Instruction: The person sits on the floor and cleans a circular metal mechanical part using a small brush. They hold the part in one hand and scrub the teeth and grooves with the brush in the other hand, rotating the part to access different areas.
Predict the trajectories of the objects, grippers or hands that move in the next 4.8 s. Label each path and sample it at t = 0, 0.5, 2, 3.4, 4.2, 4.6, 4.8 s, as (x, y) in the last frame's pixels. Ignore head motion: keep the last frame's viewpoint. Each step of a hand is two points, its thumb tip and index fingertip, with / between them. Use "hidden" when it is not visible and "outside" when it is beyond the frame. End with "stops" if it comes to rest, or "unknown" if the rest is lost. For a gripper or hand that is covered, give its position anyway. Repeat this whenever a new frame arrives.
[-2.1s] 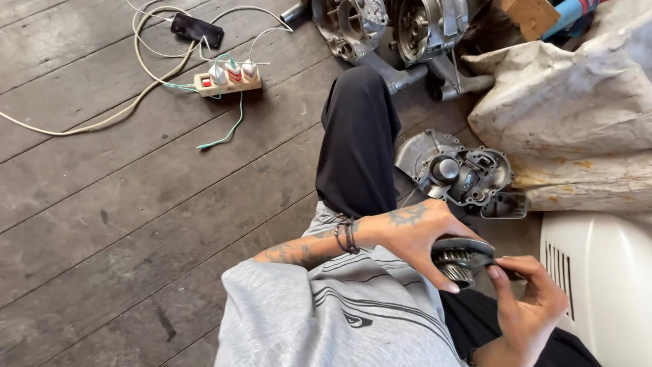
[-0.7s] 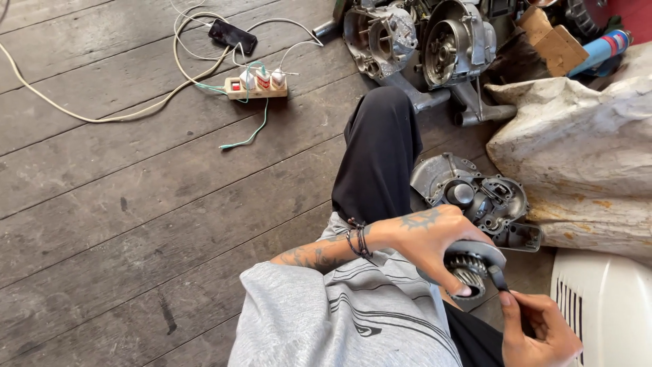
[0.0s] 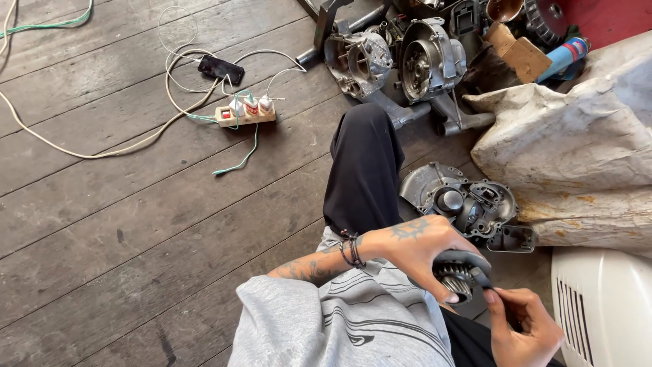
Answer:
round metal gear with disc flange: (459, 275) (455, 257) (468, 266) (465, 265) (461, 253) (458, 254) (455, 252)
thin dark brush strip: (491, 291) (490, 277) (492, 284) (492, 281) (487, 280) (475, 276) (485, 275)
left hand: (452, 297)/(486, 272) (450, 276)/(480, 247) (463, 291)/(499, 257) (459, 288)/(499, 251) (458, 275)/(493, 235) (455, 276)/(489, 237) (459, 274)/(484, 234)
right hand: (489, 290)/(495, 295) (491, 281)/(495, 286) (492, 283)/(490, 287) (492, 278)/(487, 280) (488, 281)/(479, 283) (478, 277)/(467, 281) (491, 279)/(483, 284)

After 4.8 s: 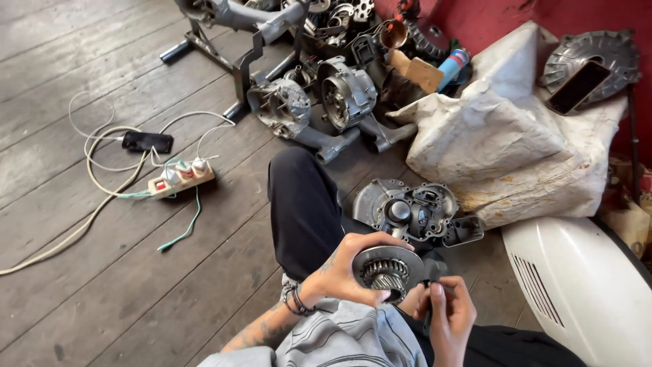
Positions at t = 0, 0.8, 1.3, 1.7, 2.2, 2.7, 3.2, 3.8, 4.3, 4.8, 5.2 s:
round metal gear with disc flange: (387, 273) (392, 272) (389, 273) (383, 265) (384, 259) (416, 256) (416, 309) (411, 306) (430, 309) stops
thin dark brush strip: (432, 280) (427, 288) (432, 280) (421, 281) (431, 268) (443, 319) (441, 351) (468, 313) (475, 324) stops
left hand: (393, 294)/(408, 248) (399, 293)/(412, 248) (392, 291)/(407, 245) (388, 286)/(403, 242) (392, 280)/(399, 233) (410, 271)/(418, 224) (429, 330)/(446, 262) (448, 321)/(452, 264) (403, 227)/(395, 244) (410, 217)/(407, 247) (373, 203)/(417, 249)
right hand: (437, 283)/(433, 290) (427, 288)/(420, 297) (436, 278)/(432, 288) (420, 288)/(418, 290) (430, 271)/(429, 274) (446, 307)/(442, 320) (437, 315)/(437, 323) (445, 315)/(449, 310) (460, 318)/(454, 315) (463, 320)/(458, 317) (463, 319)/(458, 332)

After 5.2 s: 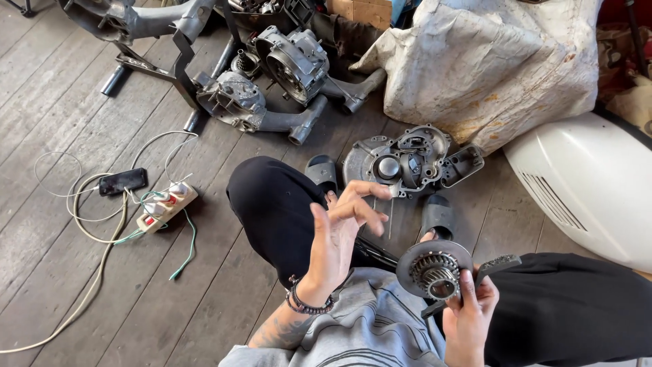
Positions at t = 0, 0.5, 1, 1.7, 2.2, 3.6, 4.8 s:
round metal gear with disc flange: (434, 271) (434, 259) (398, 281) (433, 265) (438, 277) (383, 240) (384, 243)
thin dark brush strip: (484, 271) (494, 257) (457, 269) (499, 267) (511, 259) (424, 242) (429, 227)
left hand: (311, 206)/(376, 236) (389, 231)/(406, 218) (416, 257)/(400, 256) (401, 243)/(393, 260) (421, 258)/(405, 269) (356, 236)/(401, 204) (354, 242)/(405, 216)
right hand: (467, 271)/(465, 285) (472, 264)/(473, 259) (433, 264)/(428, 258) (471, 269)/(480, 264) (465, 258)/(481, 260) (417, 241)/(421, 239) (411, 229)/(424, 226)

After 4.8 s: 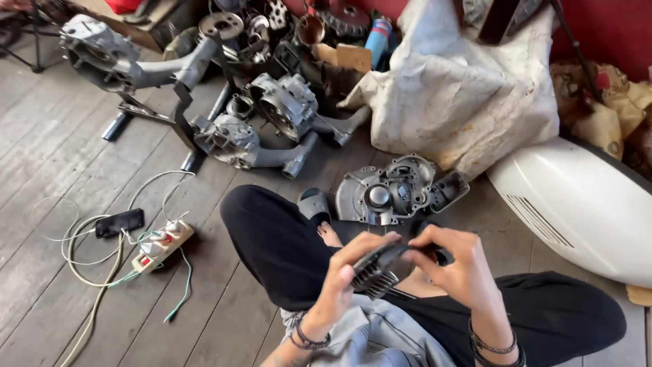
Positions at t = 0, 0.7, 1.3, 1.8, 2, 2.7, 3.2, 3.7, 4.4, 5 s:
round metal gear with disc flange: (377, 267) (345, 256) (352, 260) (364, 264) (342, 257) (353, 298) (353, 311) (363, 290) (353, 287) (373, 279)
thin dark brush strip: (420, 251) (394, 282) (375, 298) (376, 304) (394, 304) (403, 270) (397, 266) (407, 253) (409, 270) (423, 305)
left hand: (348, 268)/(395, 241) (307, 254)/(350, 217) (318, 275)/(348, 221) (345, 264)/(357, 227) (319, 275)/(335, 216) (332, 309)/(372, 262) (355, 313)/(380, 273) (374, 294)/(388, 262) (324, 284)/(376, 261) (352, 256)/(389, 246)
right hand: (403, 254)/(415, 250) (385, 277)/(398, 291) (366, 298)/(377, 306) (365, 300)/(377, 312) (380, 307)/(389, 308) (406, 279)/(410, 267) (392, 265)/(393, 267) (408, 256)/(405, 252) (400, 270)/(409, 269) (415, 296)/(412, 288)

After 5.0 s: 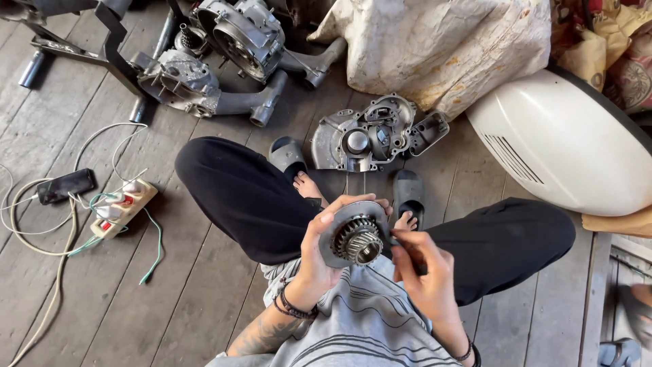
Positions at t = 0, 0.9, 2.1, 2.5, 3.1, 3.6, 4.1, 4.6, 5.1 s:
round metal gear with disc flange: (354, 236) (324, 220) (317, 212) (315, 212) (314, 223) (342, 238) (358, 242) (360, 245) (360, 248)
thin dark brush strip: (405, 255) (401, 271) (396, 264) (394, 260) (366, 219) (375, 211) (392, 210) (390, 219) (401, 216)
left hand: (331, 213)/(371, 200) (290, 200)/(333, 182) (282, 189)/(329, 178) (281, 190)/(326, 176) (285, 201)/(322, 182) (333, 221)/(354, 202) (346, 213)/(373, 214) (353, 215)/(375, 213) (348, 221)/(380, 217)
right hand: (397, 247)/(394, 239) (397, 255)/(397, 232) (390, 249)/(389, 226) (388, 246)/(385, 224) (358, 217)/(346, 202) (372, 210)/(370, 206) (383, 214)/(384, 205) (373, 227)/(376, 224) (393, 217)/(397, 217)

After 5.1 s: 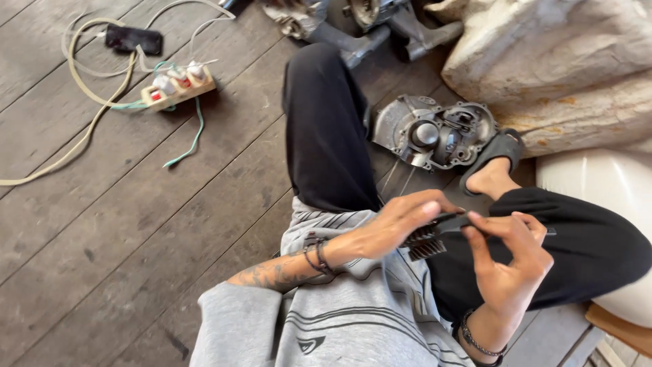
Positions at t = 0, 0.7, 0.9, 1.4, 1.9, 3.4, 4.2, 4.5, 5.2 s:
round metal gear with disc flange: (429, 234) (425, 207) (415, 192) (462, 135) (526, 73) (500, 46) (533, 37) (550, 45) (590, 52)
thin dark brush strip: (481, 224) (448, 245) (445, 252) (511, 205) (528, 107) (484, 93) (491, 103) (504, 91) outside
left hand: (438, 204)/(459, 215) (418, 181)/(452, 180) (398, 163)/(435, 155) (450, 81)/(485, 94) (520, 20)/(561, 30) outside outside (532, 0)/outside (569, 14)/(634, 24)
right hand: (472, 221)/(475, 223) (443, 239)/(446, 240) (433, 239)/(436, 237) (499, 206)/(503, 184) (536, 127)/(531, 94) (487, 118)/(490, 86) (502, 135)/(496, 94) (515, 121)/(510, 85) outside

